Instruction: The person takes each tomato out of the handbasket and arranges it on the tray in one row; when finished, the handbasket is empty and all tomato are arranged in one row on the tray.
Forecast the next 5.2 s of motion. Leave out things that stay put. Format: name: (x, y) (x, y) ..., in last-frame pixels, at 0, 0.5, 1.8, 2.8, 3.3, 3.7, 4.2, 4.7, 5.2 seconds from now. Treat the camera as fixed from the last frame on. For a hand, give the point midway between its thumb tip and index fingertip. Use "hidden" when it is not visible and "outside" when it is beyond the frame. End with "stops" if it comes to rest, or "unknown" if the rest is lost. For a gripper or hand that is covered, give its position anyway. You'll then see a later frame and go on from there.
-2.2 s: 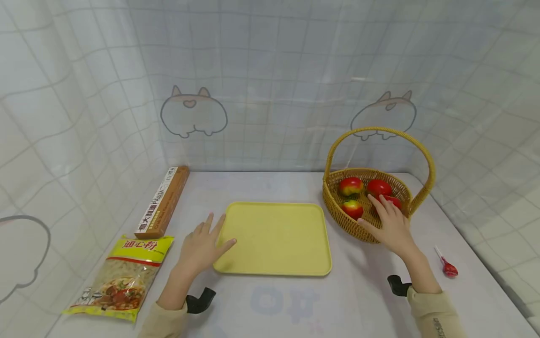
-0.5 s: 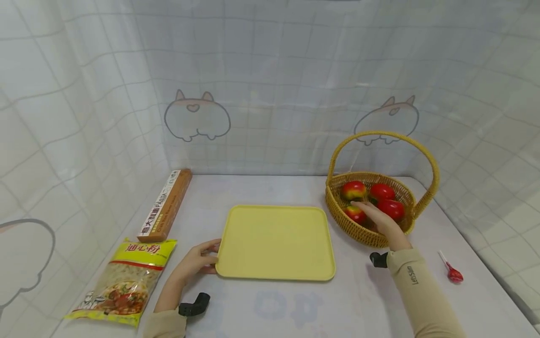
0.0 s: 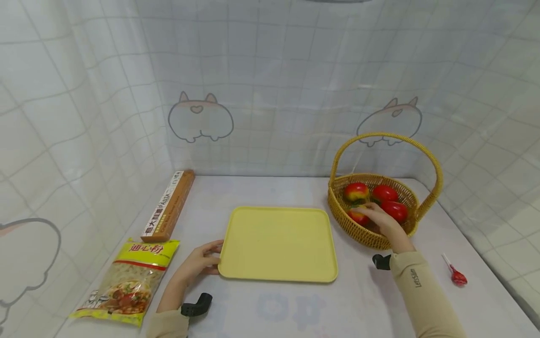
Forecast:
red and yellow tomato: (359, 216) (363, 203) (323, 204) (285, 219) (266, 223) (252, 231) (242, 235) stops
right hand: (354, 208) (359, 195) (316, 203) (276, 218) (256, 222) (242, 228) (231, 234) stops

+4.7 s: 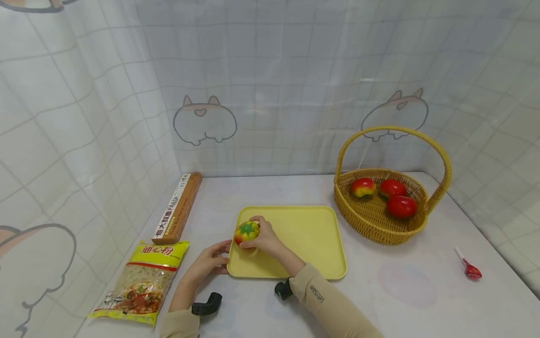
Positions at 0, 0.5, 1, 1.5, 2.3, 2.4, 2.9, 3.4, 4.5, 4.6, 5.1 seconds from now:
right hand: (237, 233) (237, 235) (240, 232) (251, 226) (288, 216) (290, 216) (300, 210) (318, 200) (368, 187) (372, 187) (391, 187)

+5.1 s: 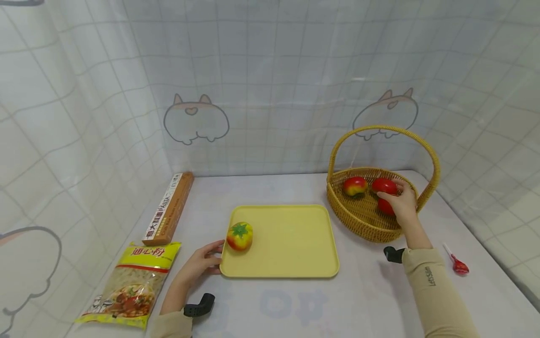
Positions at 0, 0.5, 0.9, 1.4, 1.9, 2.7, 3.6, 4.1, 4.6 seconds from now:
red and yellow tomato: (391, 205) (387, 204) (385, 203) (386, 197) (383, 190) (375, 184) (353, 190) (309, 200) (284, 216)
right hand: (383, 186) (379, 192) (377, 196) (381, 187) (382, 179) (367, 180) (345, 185) (303, 200) (276, 214)

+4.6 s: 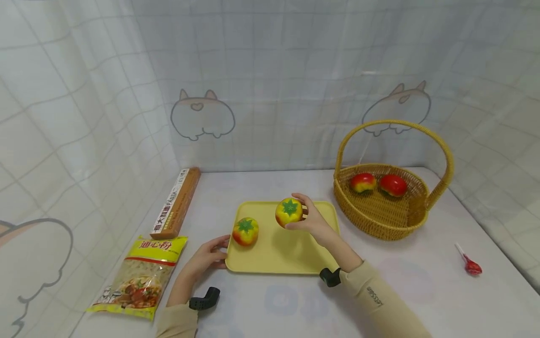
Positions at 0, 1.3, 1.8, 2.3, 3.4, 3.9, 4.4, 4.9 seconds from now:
red and yellow tomato: (289, 213) (272, 230) stops
right hand: (281, 211) (262, 228) (268, 221) (281, 211) (317, 196) (335, 187) (352, 172) (359, 159)

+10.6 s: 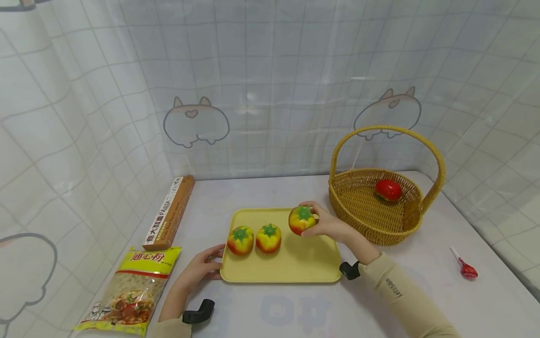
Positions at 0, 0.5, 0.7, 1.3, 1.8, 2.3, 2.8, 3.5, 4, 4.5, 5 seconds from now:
red and yellow tomato: (302, 221) (299, 229) (296, 232) (294, 237) stops
right hand: (294, 221) (291, 229) (288, 232) (286, 237) (289, 231) (307, 210) (327, 197) (346, 182) (359, 167) (366, 159) (370, 160)

